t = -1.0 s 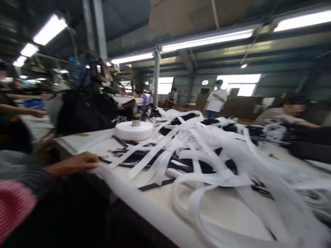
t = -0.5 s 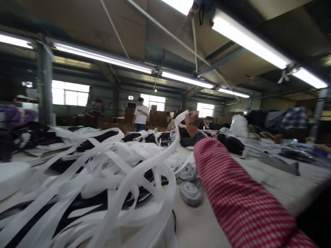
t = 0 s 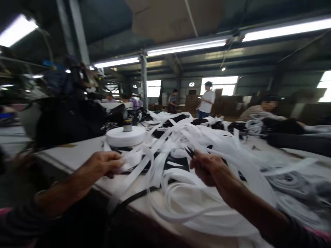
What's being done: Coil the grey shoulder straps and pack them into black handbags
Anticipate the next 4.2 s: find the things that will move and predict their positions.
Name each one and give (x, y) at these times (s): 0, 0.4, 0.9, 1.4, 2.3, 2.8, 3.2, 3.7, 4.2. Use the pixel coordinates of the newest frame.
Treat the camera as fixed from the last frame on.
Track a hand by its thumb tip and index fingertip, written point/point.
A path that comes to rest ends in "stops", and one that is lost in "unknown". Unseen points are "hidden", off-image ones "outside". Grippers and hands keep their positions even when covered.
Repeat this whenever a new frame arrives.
long white fabric strip: (136, 158) (151, 172) (150, 170) (150, 169) (152, 170) (152, 172) (152, 171) (153, 169) (151, 172)
black thread snips: (190, 153) (159, 190) (152, 179) (154, 182) (155, 184) (154, 182) (154, 179) (154, 173) (168, 152)
left hand: (130, 160)/(126, 165) (149, 173)/(147, 179) (150, 172)/(147, 178) (152, 169)/(149, 176) (153, 171)/(150, 179) (152, 173)/(149, 181) (153, 172)/(151, 179) (155, 169)/(151, 177) (151, 172)/(149, 177)
right hand: (190, 149)/(189, 168) (161, 182)/(159, 207) (153, 172)/(154, 194) (155, 174)/(155, 195) (156, 180)/(158, 200) (155, 176)/(157, 196) (154, 175)/(159, 194) (154, 169)/(159, 187) (163, 155)/(170, 164)

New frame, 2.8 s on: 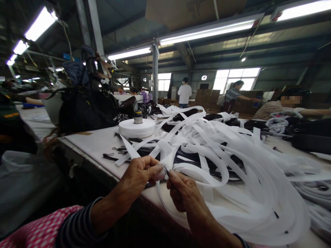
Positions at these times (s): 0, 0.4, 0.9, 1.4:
black thread snips: (168, 174) (168, 171) (168, 165) (183, 145)
right hand: (169, 168)/(170, 187) (169, 167)/(172, 186) (169, 161)/(172, 179) (179, 147)/(184, 157)

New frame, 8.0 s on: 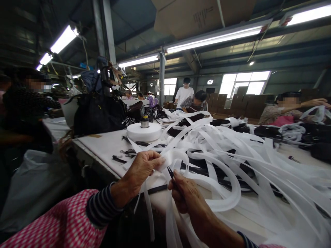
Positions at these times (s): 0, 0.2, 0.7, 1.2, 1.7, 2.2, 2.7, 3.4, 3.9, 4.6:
long white fabric strip: (167, 160) (167, 161) (167, 162) (167, 163) (166, 163) (164, 167) (161, 165) (172, 160) (177, 157) (167, 137)
black thread snips: (172, 175) (172, 176) (171, 176) (170, 172) (168, 169) (167, 163) (187, 148) outside (278, 229) (222, 112)
tangled bunch of white strips: (235, 158) (235, 158) (235, 158) (235, 158) (235, 158) (235, 158) (235, 158) (235, 158) (289, 163) (205, 130)
left hand: (169, 159)/(164, 163) (169, 159)/(164, 164) (169, 162)/(164, 166) (167, 163)/(163, 168) (167, 162)/(163, 168) (169, 163)/(164, 167) (162, 160)/(158, 164) unknown
right hand: (173, 168)/(170, 188) (173, 167)/(169, 188) (173, 168)/(169, 188) (171, 166)/(170, 186) (168, 164)/(169, 182) (167, 161)/(170, 178) (182, 148)/(188, 158) outside/(329, 229) outside/(253, 210) (218, 117)/(219, 117)

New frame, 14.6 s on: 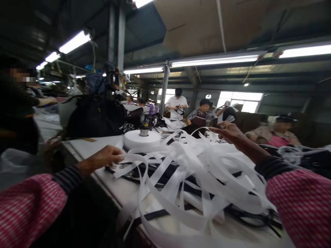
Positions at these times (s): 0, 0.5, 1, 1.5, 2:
long white fabric strip: (130, 158) (145, 162) (147, 171) (148, 171) (150, 169)
black thread snips: (219, 126) (148, 183) (151, 175) stops
left hand: (125, 159)/(122, 161) (147, 165)/(143, 167) (150, 173)/(145, 176) (151, 169)/(148, 173) (153, 168)/(150, 171)
right hand: (212, 122)/(216, 127) (148, 174)/(144, 195) (150, 172)/(147, 188) (152, 171)/(149, 187) (151, 170)/(151, 186)

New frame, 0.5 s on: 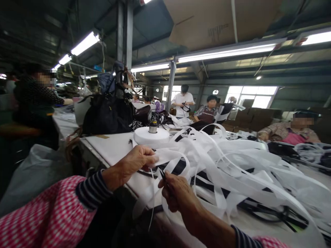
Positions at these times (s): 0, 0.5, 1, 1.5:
long white fabric strip: (160, 157) (162, 166) (162, 165) (164, 163)
black thread snips: (163, 176) (166, 169) stops
left hand: (163, 159)/(157, 161) (166, 167)/(160, 170) (166, 163)/(162, 167) (167, 163)/(164, 165)
right hand: (164, 167)/(160, 187) (165, 166)/(162, 181) (167, 165)/(164, 180) (167, 164)/(166, 179)

